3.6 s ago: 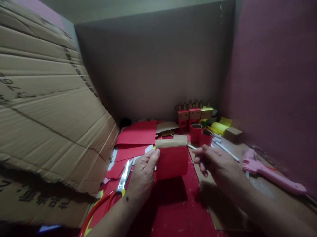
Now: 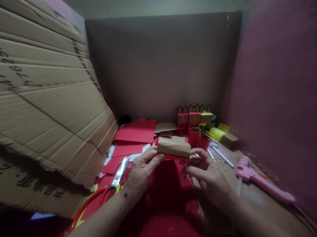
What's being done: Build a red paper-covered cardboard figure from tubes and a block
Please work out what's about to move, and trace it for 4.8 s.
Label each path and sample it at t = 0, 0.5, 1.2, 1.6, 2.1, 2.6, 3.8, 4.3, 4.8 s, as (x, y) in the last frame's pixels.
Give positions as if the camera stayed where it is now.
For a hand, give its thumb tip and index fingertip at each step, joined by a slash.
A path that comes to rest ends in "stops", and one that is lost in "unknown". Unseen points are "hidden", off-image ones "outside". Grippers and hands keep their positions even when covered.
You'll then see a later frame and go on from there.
cardboard tube with red paper wrap: (174, 148) (180, 156) (178, 158) (179, 158) (176, 161) (174, 165) (180, 171) (180, 175) (182, 180)
left hand: (164, 155)/(168, 152) (173, 163)/(179, 158) (172, 164)/(178, 162) (173, 164)/(177, 166) (174, 166)/(179, 164) (173, 169)/(177, 161) (167, 158)/(168, 162) (178, 171)/(180, 163) (174, 173)/(181, 166)
right hand: (187, 169)/(189, 154) (187, 161)/(181, 157) (184, 169)/(179, 158) (183, 168)/(177, 159) (181, 171)/(174, 164) (180, 170)/(175, 167) (182, 170)/(179, 159) (180, 175)/(176, 159) (181, 176)/(179, 158)

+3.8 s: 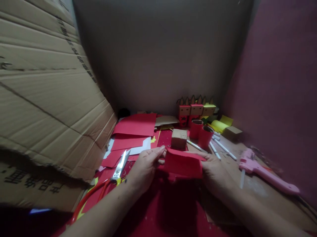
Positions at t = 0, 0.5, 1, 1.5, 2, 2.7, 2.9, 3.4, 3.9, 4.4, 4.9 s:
cardboard tube with red paper wrap: (183, 165) (184, 168) (186, 173) (186, 177) (184, 176) (182, 177) (183, 177) (184, 171) (185, 172) (184, 176) (188, 175)
left hand: (169, 151)/(170, 155) (181, 164)/(183, 156) (176, 166)/(184, 159) (177, 171)/(185, 167) (178, 172)/(183, 172) (180, 173)/(179, 169) (179, 172)/(176, 168) (177, 168)/(179, 168) (175, 166)/(181, 162) (178, 169)/(180, 172) (172, 165)/(176, 172)
right hand: (185, 163)/(182, 152) (184, 168)/(179, 152) (184, 170)/(182, 151) (184, 171)/(181, 157) (185, 172)/(180, 158) (183, 172)/(179, 159) (183, 174)/(179, 161) (184, 170)/(179, 159) (185, 170)/(179, 163) (184, 173)/(177, 164) (199, 164)/(186, 167)

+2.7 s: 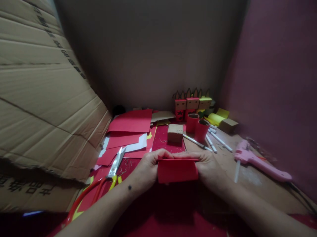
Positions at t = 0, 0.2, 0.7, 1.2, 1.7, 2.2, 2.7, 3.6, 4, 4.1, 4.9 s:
cardboard tube with red paper wrap: (177, 171) (178, 172) (179, 166) (179, 167) (178, 171) (183, 169) (179, 167) (178, 170) (175, 165) (172, 166) (176, 166)
left hand: (175, 168)/(174, 164) (174, 167)/(172, 163) (172, 163)/(174, 163) (169, 161)/(176, 157) (172, 164)/(175, 167) (167, 161)/(171, 167) (170, 162)/(172, 163) (168, 162)/(170, 161) (159, 164)/(172, 145) (166, 165)/(175, 151) (165, 149)/(170, 145)
right hand: (178, 167)/(174, 154) (178, 169)/(173, 156) (178, 165)/(173, 154) (179, 165)/(173, 158) (178, 168)/(171, 159) (194, 158)/(182, 162) (180, 160)/(174, 157) (180, 164)/(173, 154) (186, 160)/(175, 150) (186, 162)/(173, 152) (183, 162)/(174, 150)

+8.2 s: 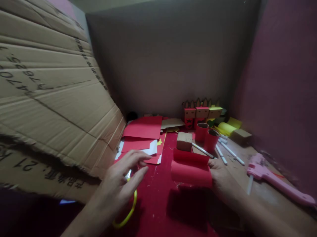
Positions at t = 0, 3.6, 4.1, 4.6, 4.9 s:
cardboard tube with red paper wrap: (191, 171) hidden (200, 213) stops
red and yellow scissors: (126, 188) (157, 207) (162, 210) (163, 209) (166, 204)
left hand: (145, 169)/(151, 163) (147, 218)/(157, 198) (155, 223)/(164, 199) (154, 217)/(164, 198) (158, 211)/(166, 191)

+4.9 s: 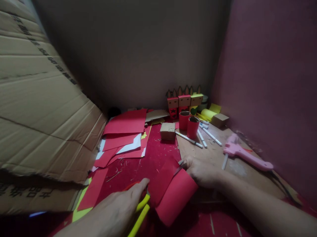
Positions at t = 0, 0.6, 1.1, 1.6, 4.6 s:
cardboard tube with red paper wrap: (176, 196) (164, 165) (173, 167) (173, 165) (162, 156)
red and yellow scissors: (147, 196) (129, 153) (128, 149) (126, 152) (126, 152)
pink hot glue gun: (242, 153) (242, 153) (242, 153) (242, 153) (184, 176)
left hand: (140, 203)/(150, 182) (130, 165)/(131, 164) (129, 154)/(129, 152) (158, 163)/(155, 168) (160, 163)/(166, 160)
right hand: (175, 188)/(163, 180) (164, 162)/(156, 159) (172, 161)/(164, 155) (175, 162)/(168, 152) (181, 177)/(169, 164)

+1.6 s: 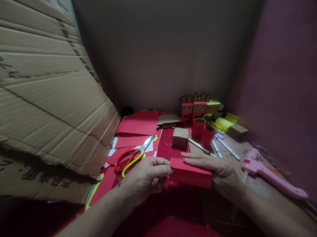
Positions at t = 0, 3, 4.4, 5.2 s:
cardboard tube with red paper wrap: (191, 174) (178, 162) (180, 162) (181, 162)
pink hot glue gun: (266, 172) (206, 190) hidden (231, 194)
left hand: (175, 170)/(170, 174) (176, 170)/(182, 168) (176, 169)/(183, 164) (175, 168)/(182, 163)
right hand: (192, 171)/(186, 160) (198, 189)/(184, 172) unknown

